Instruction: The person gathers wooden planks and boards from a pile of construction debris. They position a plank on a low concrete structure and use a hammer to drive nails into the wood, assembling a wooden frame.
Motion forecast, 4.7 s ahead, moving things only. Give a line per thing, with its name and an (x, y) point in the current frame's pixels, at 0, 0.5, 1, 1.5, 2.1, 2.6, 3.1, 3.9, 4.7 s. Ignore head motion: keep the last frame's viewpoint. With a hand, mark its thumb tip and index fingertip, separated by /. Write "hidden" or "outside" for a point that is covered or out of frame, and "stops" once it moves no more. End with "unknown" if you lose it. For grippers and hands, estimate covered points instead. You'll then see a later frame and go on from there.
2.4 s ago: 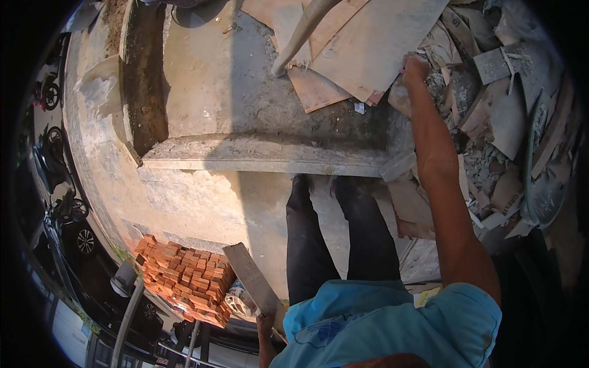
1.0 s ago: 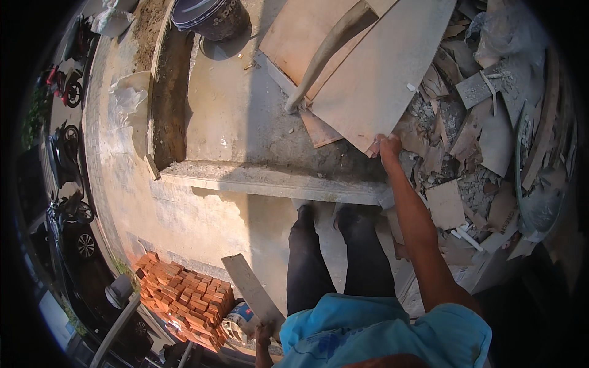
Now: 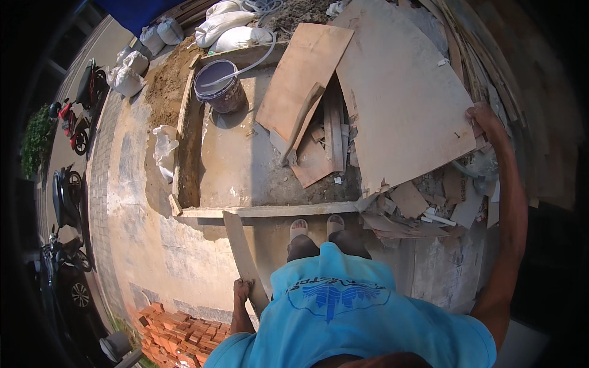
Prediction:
short grey wooden plank: (245, 262) (233, 253) (221, 235) (231, 241) (225, 238) (238, 251) (247, 261) (229, 255) (267, 201)
large worn plywood sheet: (405, 97) (437, 155) (432, 175) (426, 169) (424, 166) (422, 153) (420, 150) (468, 192) (484, 313)
left hand: (248, 282)/(251, 283) (233, 261)/(235, 262) (220, 242)/(220, 241) (228, 258)/(228, 260) (219, 256)/(220, 258) (240, 269)/(242, 272) (249, 274)/(251, 277) (229, 272)/(230, 272) (257, 214)/(252, 215)
right hand: (470, 113)/(468, 112) (534, 200)/(537, 195) (505, 234)/(507, 231) (493, 240)/(498, 236) (483, 191)/(494, 184) (455, 142)/(461, 139) (451, 137)/(457, 133) (522, 187)/(523, 184) outside

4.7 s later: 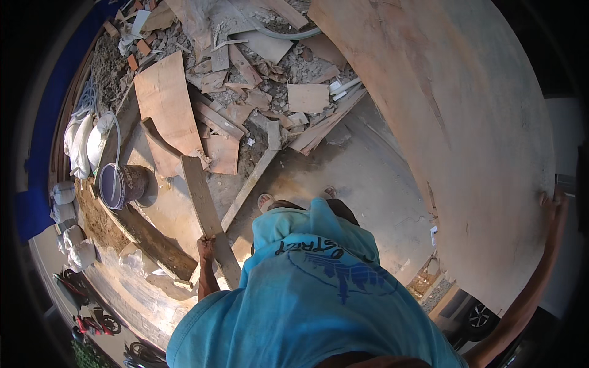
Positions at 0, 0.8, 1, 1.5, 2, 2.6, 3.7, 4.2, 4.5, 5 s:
short grey wooden plank: (208, 221) (267, 118) (286, 116) (274, 49) (283, 16) (306, 13) (310, 1) stops
large worn plywood sheet: (469, 129) (482, 182) (467, 194) (444, 209) (447, 206) (464, 184) (480, 64) (470, 30) (463, 3) hidden
left hand: (213, 236)/(213, 239) (258, 146)/(254, 142) (269, 126)/(266, 120) (277, 70)/(276, 70) outside (339, 39)/(328, 30) (433, 64)/(424, 78) (433, 45)/(435, 61) (419, 11)/(416, 25) outside
right hand: (549, 193)/(552, 184) (519, 255)/(523, 241) (505, 251)/(508, 238) (480, 255)/(481, 247) (485, 249)/(486, 243) (503, 224)/(505, 222) (554, 137)/(555, 134) (549, 101)/(548, 96) (542, 77)/(542, 75) unknown

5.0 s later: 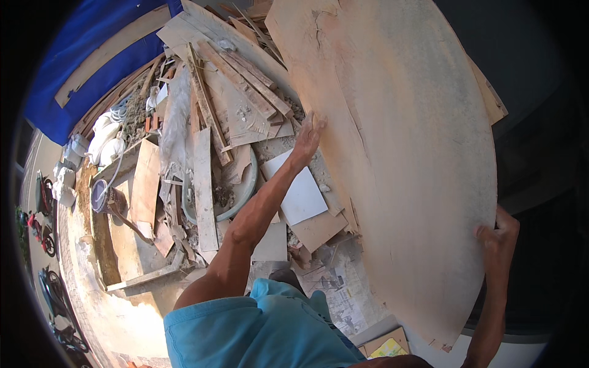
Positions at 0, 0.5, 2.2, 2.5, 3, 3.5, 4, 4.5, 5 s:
large worn plywood sheet: (405, 156) (348, 92) (348, 96) (357, 104) (364, 89) (367, 105) (394, 119) (398, 110) (392, 91)
left hand: (323, 129)/(315, 116) (383, 163)/(368, 139) (424, 143)/(367, 109) (425, 136)/(369, 102) (418, 83)/(373, 73) (379, 72)/(342, 62) (384, 89)/(395, 47) (386, 50)/(379, 15) unknown
right hand: (479, 229)/(475, 208) (374, 55)/(380, 52) (448, 230)/(455, 192) (441, 237)/(446, 217) (476, 194)/(474, 176) (480, 182)/(475, 164) (480, 176)/(472, 155) (357, 217)/(353, 199) (359, 195)/(367, 184)

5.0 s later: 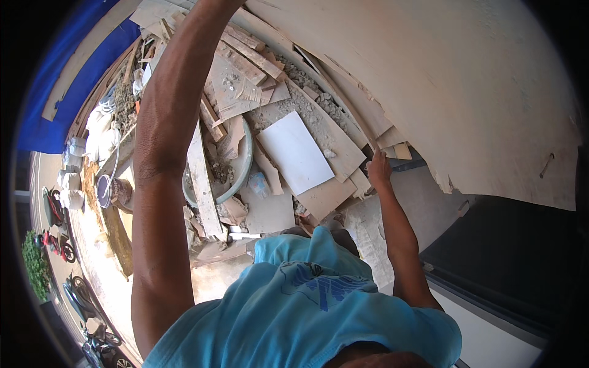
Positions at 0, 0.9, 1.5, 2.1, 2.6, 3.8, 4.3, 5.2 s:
large worn plywood sheet: (419, 66) (398, 14) (373, 29) (240, 155) (310, 161) (292, 194) (276, 193) (354, 101)
long narrow plywood strip: (342, 99) (338, 90) (346, 95) (319, 72) (338, 78) (351, 79) (356, 79) (379, 88)
right hand: (370, 161)/(378, 149) (387, 141)/(391, 141) (390, 138)/(394, 135) (380, 134)/(382, 135) (386, 134)/(386, 135) (402, 122)/(402, 123) (404, 122)/(403, 123) (401, 119)/(400, 118)

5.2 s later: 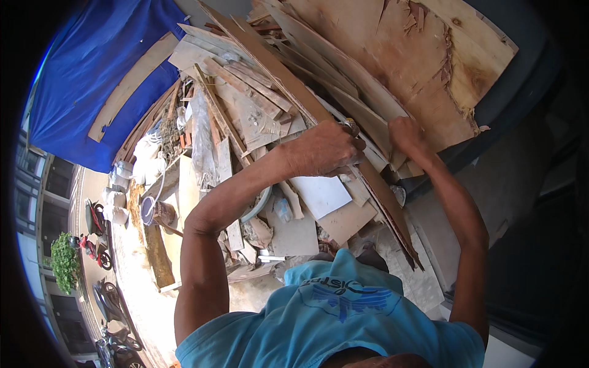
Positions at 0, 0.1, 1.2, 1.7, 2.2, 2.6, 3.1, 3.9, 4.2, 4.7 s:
large worn plywood sheet: (318, 115) (321, 126) (327, 95) (327, 89) (330, 92) (372, 126) (386, 140) (351, 125) (348, 124) (352, 131)
long narrow plywood strip: (348, 101) (347, 104) (357, 72) (356, 70) (373, 91) (414, 151) (414, 170) (395, 176) stops
left hand: (346, 167)/(347, 161) (347, 180)/(346, 175) (377, 144)/(377, 133) (379, 129)/(383, 122) (373, 132)/(377, 126) (376, 131)/(378, 122) (376, 132)/(382, 129) (376, 169)/(380, 165) (376, 171)/(380, 166) (374, 173)/(380, 170)
right hand: (395, 130)/(396, 131) (395, 130)/(396, 130) (418, 103)/(423, 103) (420, 103)/(421, 99) (460, 169)/(459, 153) (479, 242)/(480, 224) (476, 263)/(476, 247) (457, 270)/(457, 258) (447, 271)/(450, 258) (421, 252)/(433, 239)

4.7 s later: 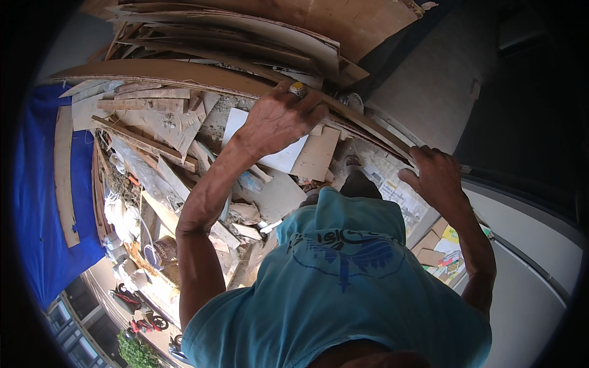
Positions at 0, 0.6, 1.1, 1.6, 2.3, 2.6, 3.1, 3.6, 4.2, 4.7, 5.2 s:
large worn plywood sheet: (253, 87) (249, 89) (223, 86) (204, 90) (199, 92) (203, 92) (204, 111) (204, 121) (193, 128) (221, 135) (269, 135)
long narrow plywood strip: (336, 106) (332, 104) (282, 82) (263, 83) (256, 84) (268, 86) (273, 77) (258, 76) (259, 61) (300, 87) (319, 90)
left hand: (307, 118)/(312, 112) (308, 125)/(312, 117) (213, 132)/(153, 120) (198, 90)/(192, 83) (196, 104)/(195, 94) (195, 108)/(193, 98) (195, 135)/(192, 125) (200, 156)/(211, 149) (205, 171)/(207, 158) (199, 186)/(211, 168) (256, 208)/(259, 207)
right hand: (407, 175)/(414, 155) (375, 149)/(382, 135) (375, 155)/(378, 137) (370, 167)/(376, 153) (376, 181)/(375, 151) (388, 159)/(382, 138) (398, 138)/(391, 122) (391, 149)/(386, 134) (411, 126)/(407, 105) (398, 138)/(395, 123) (402, 136)/(400, 120)

